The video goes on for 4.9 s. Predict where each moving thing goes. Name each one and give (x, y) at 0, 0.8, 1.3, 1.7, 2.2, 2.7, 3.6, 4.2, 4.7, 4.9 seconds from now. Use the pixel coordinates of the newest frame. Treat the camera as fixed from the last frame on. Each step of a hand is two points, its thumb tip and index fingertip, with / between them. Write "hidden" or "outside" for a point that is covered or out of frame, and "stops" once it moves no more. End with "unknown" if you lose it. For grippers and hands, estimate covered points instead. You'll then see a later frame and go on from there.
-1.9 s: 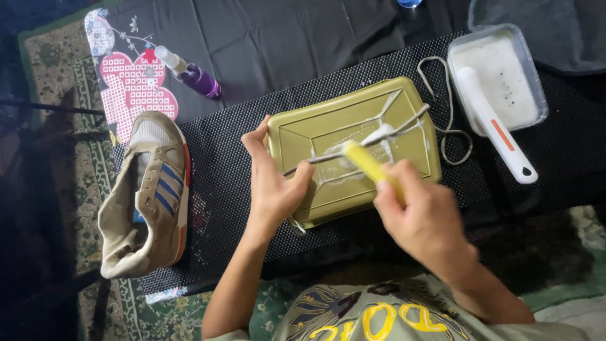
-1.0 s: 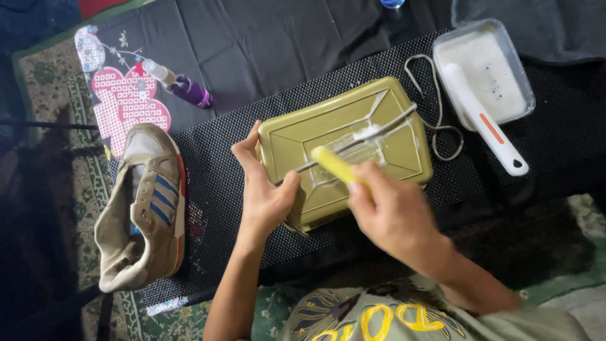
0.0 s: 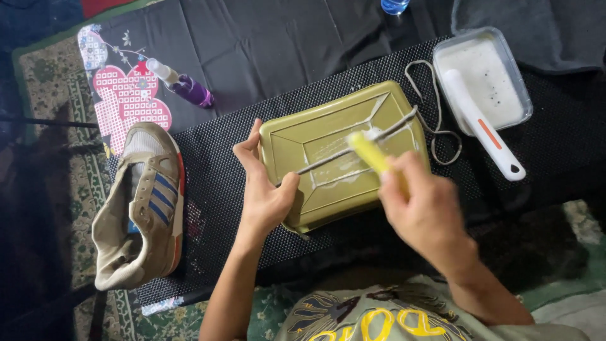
yellow scrub brush: (374, 157) (331, 182) (339, 172) (334, 170) (349, 164) (365, 160) (342, 169) (391, 148) (396, 142) (343, 166)
grey shoelace: (345, 152) (352, 144) (349, 142) (349, 142) (354, 144) (338, 154) (346, 147) (348, 147) (352, 147) (354, 146)
left hand: (290, 177)/(261, 139) (285, 181)/(264, 141) (280, 182)/(261, 141) (281, 180)/(261, 138) (282, 182)/(264, 139) (282, 184)/(263, 138) (279, 186)/(262, 139) (279, 185)/(263, 140) stops
right hand: (389, 176)/(391, 169) (343, 194)/(347, 191) (353, 188)/(355, 184) (345, 184)/(347, 179) (363, 181)/(366, 177) (377, 176)/(383, 175) (358, 185)/(361, 186) (406, 165)/(409, 155) (408, 162)/(413, 158) (367, 180)/(369, 176)

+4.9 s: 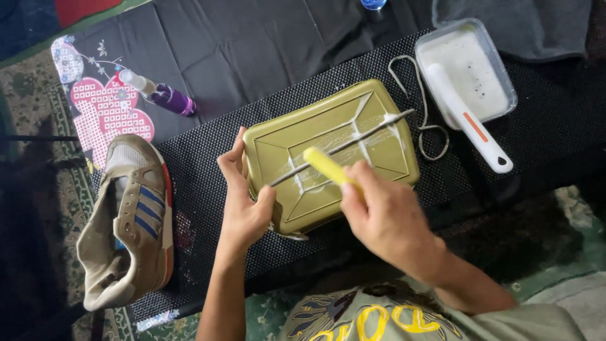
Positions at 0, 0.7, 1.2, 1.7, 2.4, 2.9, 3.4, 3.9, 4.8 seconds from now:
yellow scrub brush: (330, 170) (378, 140) (351, 160) (369, 147) (318, 176) (322, 176) (379, 149) (401, 137) (357, 153)
grey shoelace: (340, 149) (337, 147) (325, 152) (337, 147) (337, 148) (338, 148) (337, 147) (336, 149) (326, 148)
left hand: (266, 188)/(251, 151) (266, 188)/(249, 148) (266, 183)/(249, 149) (288, 170)/(248, 144) (282, 180)/(247, 147) (279, 182)/(247, 146) (277, 185)/(245, 147) stops
right hand: (355, 182)/(357, 178) (390, 159)/(396, 155) (363, 175)/(369, 167) (382, 164)/(389, 158) (332, 193)/(335, 188) (340, 193)/(335, 188) (394, 169)/(397, 162) (415, 157)/(418, 153) (371, 172)/(374, 165)

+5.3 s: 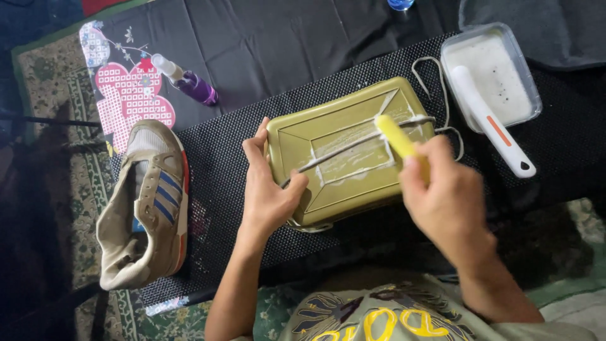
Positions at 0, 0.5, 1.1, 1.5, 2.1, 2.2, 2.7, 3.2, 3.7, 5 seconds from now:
yellow scrub brush: (400, 142) (403, 147) (383, 146) (430, 133) (378, 148) (370, 152) (366, 157) (347, 165) (320, 176) (403, 135)
grey shoelace: (356, 143) (358, 143) (354, 145) (362, 140) (351, 145) (343, 149) (370, 139) (358, 141) stops
right hand: (412, 162)/(418, 155) (414, 163)/(419, 159) (399, 165)/(401, 160) (442, 150)/(446, 146) (393, 169)/(393, 162) (383, 172)/(386, 165) (381, 174)/(385, 174) (363, 185)/(365, 181) (335, 192)/(338, 191) (416, 155)/(424, 155)

